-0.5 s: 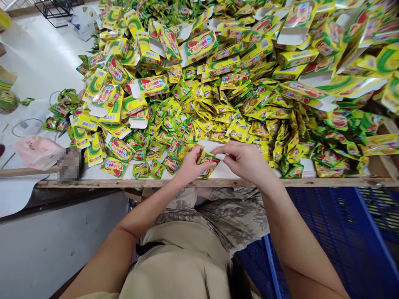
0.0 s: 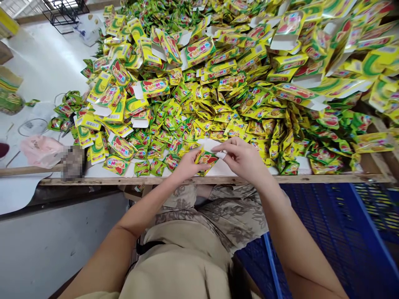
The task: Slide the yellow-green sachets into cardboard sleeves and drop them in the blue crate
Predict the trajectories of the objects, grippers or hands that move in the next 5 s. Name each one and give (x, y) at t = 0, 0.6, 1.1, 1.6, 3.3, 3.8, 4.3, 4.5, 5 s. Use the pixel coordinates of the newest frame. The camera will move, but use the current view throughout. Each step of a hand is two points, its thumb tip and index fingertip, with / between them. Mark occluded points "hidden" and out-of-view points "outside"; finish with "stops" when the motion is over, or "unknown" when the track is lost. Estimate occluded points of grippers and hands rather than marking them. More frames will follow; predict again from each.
bunch of yellow-green sachets: hidden hidden hidden hidden (176, 147) (189, 139) (201, 149) (199, 152) (204, 157)
left hand: (216, 168)/(211, 159) (204, 145)/(213, 150) (207, 149)/(212, 149) (206, 155)/(204, 153) (181, 144)/(181, 141) (183, 139)/(186, 141) (200, 144)/(196, 143) (206, 155)/(198, 147) (208, 160)/(203, 148)
right hand: (223, 154)/(212, 152) (220, 146)/(213, 149) (212, 156)/(213, 150) (209, 153)/(211, 153) unknown

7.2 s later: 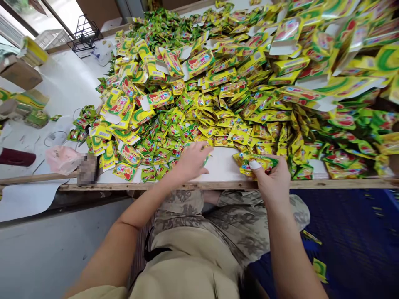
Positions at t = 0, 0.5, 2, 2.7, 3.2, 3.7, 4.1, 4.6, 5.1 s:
yellow-green cardboard sleeve: (195, 154) (212, 159) (215, 164) (211, 168) (211, 168) (214, 169) (212, 171) (211, 168) (212, 167)
bunch of yellow-green sachets: (261, 164) (244, 153) (228, 154) (215, 154) (213, 154) (215, 159) hidden hidden hidden
left hand: (209, 172)/(214, 153) (214, 167)/(211, 152) (221, 174)/(214, 154) (222, 164)/(217, 154) (222, 164)/(218, 157) (222, 167)/(218, 160) (222, 170)/(221, 159) (221, 168)/(219, 156) (219, 172)/(216, 159)
right hand: (250, 161)/(261, 157) (235, 152)/(246, 149) (228, 155)/(228, 149) (225, 154)/(219, 155) (223, 153)/(216, 151) (227, 158)/(216, 161) (218, 164)/(217, 173) (219, 159)/(210, 161) (223, 153)/(219, 146)

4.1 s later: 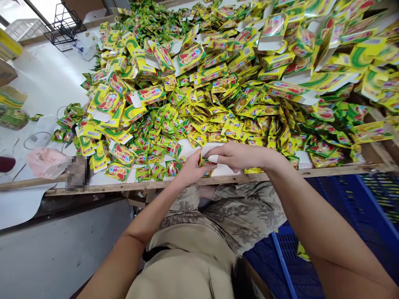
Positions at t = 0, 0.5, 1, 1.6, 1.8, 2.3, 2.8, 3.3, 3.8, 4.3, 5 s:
bunch of yellow-green sachets: hidden hidden hidden hidden hidden hidden hidden hidden (181, 160) (204, 157) (201, 150)
left hand: (217, 165)/(215, 154) (216, 163)/(213, 151) (214, 168)/(210, 154) (208, 150)/(212, 151) (209, 152)/(207, 152) (203, 156)/(201, 153) (208, 156)/(202, 152) (205, 160)/(204, 158) (188, 165)/(186, 153) (201, 165)/(205, 154) (202, 155)/(199, 143)
right hand: (213, 160)/(212, 169) (213, 155)/(205, 157) (217, 148)/(213, 142) (214, 156)/(211, 149) (213, 154)/(210, 148) (208, 152)/(212, 151) (207, 154)/(211, 152) (213, 156)/(212, 156) unknown

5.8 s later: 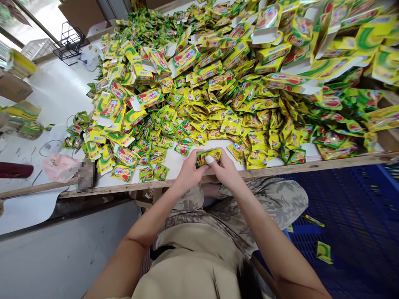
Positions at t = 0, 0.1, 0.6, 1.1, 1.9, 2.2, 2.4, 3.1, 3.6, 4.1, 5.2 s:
yellow-green cardboard sleeve: (135, 117) (135, 117) (135, 117) (135, 116) (184, 143) (199, 155) (205, 158) (208, 161) stops
yellow-green cardboard sleeve: (150, 98) (150, 98) (150, 98) (154, 98) (174, 113) stops
bunch of yellow-green sachets: (208, 157) (208, 157) (216, 153) (225, 153) (231, 154) (236, 142) (231, 135) (214, 142) (208, 147) (207, 147) hidden
left hand: (211, 165)/(207, 154) (210, 165)/(207, 155) (201, 156)/(194, 141) (150, 120)/(147, 111) (192, 153)/(181, 135) (200, 158)/(196, 149) (206, 158)/(202, 152) (207, 159)/(205, 154) (211, 160)/(209, 149) (211, 161)/(210, 149) (213, 164)/(210, 151)
right hand: (207, 157)/(210, 156) (206, 157)/(207, 154) (211, 149)/(214, 153) (217, 150)/(221, 150) (222, 148)/(229, 153) (226, 135)/(232, 139) (220, 131)/(229, 134) (214, 143)/(215, 143) (211, 146)/(210, 147) (218, 145)/(211, 145) (213, 157)/(209, 162)

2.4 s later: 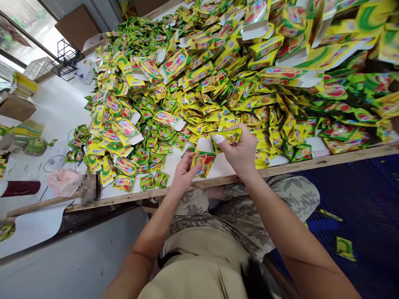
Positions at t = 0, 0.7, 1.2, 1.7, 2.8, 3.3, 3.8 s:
bunch of yellow-green sachets: (228, 138) (211, 146) (205, 151) (204, 151) hidden hidden hidden
left hand: (203, 164)/(200, 157) (205, 164)/(203, 158) (209, 165)/(207, 153) (209, 166)/(208, 152) (212, 169)/(208, 154) (210, 169)/(206, 153) (197, 151)/(206, 152)
right hand: (215, 134)/(226, 136) (211, 147)/(212, 146) (208, 150)/(207, 151) (215, 148)/(208, 149) (211, 162)/(207, 167) (205, 157)/(212, 156) (208, 156)/(208, 150)

